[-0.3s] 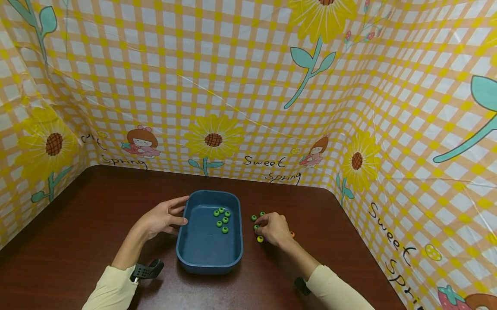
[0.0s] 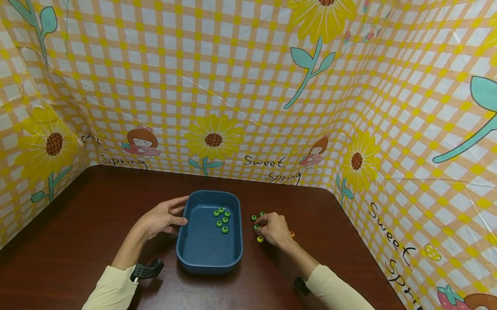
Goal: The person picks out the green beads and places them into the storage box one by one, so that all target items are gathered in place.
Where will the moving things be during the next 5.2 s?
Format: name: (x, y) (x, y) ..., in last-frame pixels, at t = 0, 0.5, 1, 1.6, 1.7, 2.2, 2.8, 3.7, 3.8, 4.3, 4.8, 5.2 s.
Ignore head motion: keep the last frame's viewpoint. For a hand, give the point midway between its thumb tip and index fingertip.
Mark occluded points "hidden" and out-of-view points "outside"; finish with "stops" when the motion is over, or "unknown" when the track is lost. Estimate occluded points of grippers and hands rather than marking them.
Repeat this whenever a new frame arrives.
green bead: (256, 227) (256, 227) (255, 221) (252, 208) (251, 207) (242, 203) (233, 202) (222, 203) (221, 203) (222, 203) (222, 206) (221, 208)
right hand: (268, 227) (268, 226) (266, 218) (263, 207) (262, 206) (254, 202) (244, 201) (234, 202) (233, 202) (234, 203) stops

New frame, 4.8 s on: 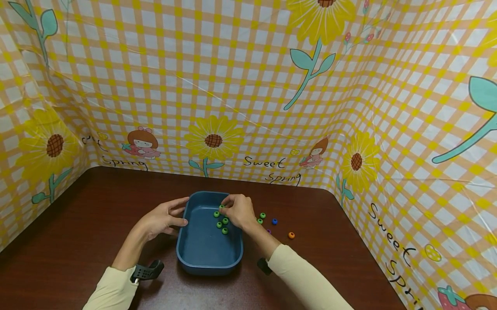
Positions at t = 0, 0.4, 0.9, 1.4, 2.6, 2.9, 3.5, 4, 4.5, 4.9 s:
green bead: (222, 207) (221, 208) (221, 209) (221, 210) (221, 211) (221, 211) (201, 209) stops
right hand: (234, 206) (234, 207) (234, 208) (233, 208) (233, 209) (234, 209) (234, 209) (234, 206) (250, 198) (263, 204)

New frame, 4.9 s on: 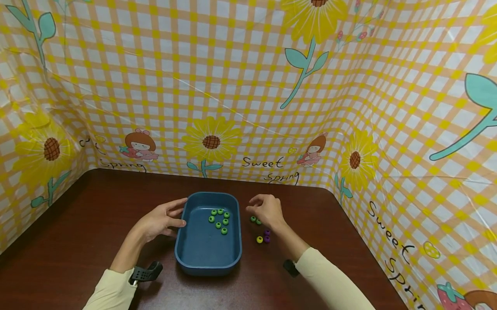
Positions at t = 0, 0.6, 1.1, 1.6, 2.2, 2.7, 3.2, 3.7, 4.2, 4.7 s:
green bead: (259, 221) (259, 221) (259, 221) (259, 221) (259, 220) (259, 221) (259, 221) (256, 215) (253, 209) (246, 205)
right hand: (261, 204) (269, 210) (272, 213) (271, 218) (271, 220) (270, 221) (271, 220) (268, 214) (264, 209) (257, 205)

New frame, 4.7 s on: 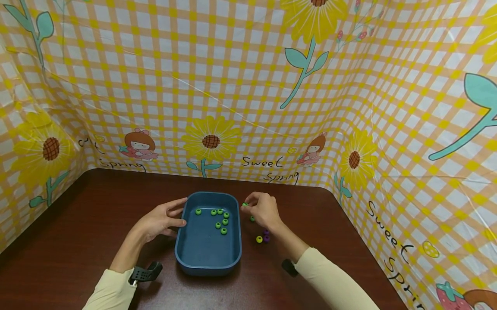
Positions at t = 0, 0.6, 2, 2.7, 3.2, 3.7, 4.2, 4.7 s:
green bead: (245, 205) (235, 204) (222, 208) stops
right hand: (257, 204) (247, 204) (235, 208) stops

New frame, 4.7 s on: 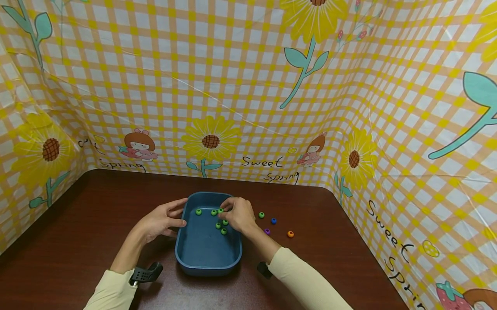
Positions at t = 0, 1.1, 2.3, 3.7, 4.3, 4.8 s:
right hand: (233, 210) (234, 210) (240, 204) (264, 207) (274, 206) (275, 210)

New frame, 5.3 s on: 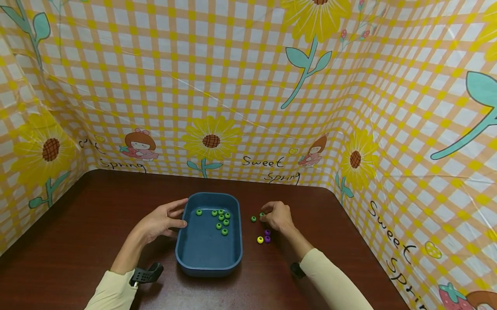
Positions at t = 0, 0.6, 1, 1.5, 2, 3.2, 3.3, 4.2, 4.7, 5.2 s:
green bead: (262, 215) (263, 215) (262, 215) (259, 209) (250, 203) (224, 205) (223, 205) (218, 209) stops
right hand: (274, 213) (274, 214) (274, 213) (271, 207) (262, 202) (236, 204) (235, 204) (231, 208) stops

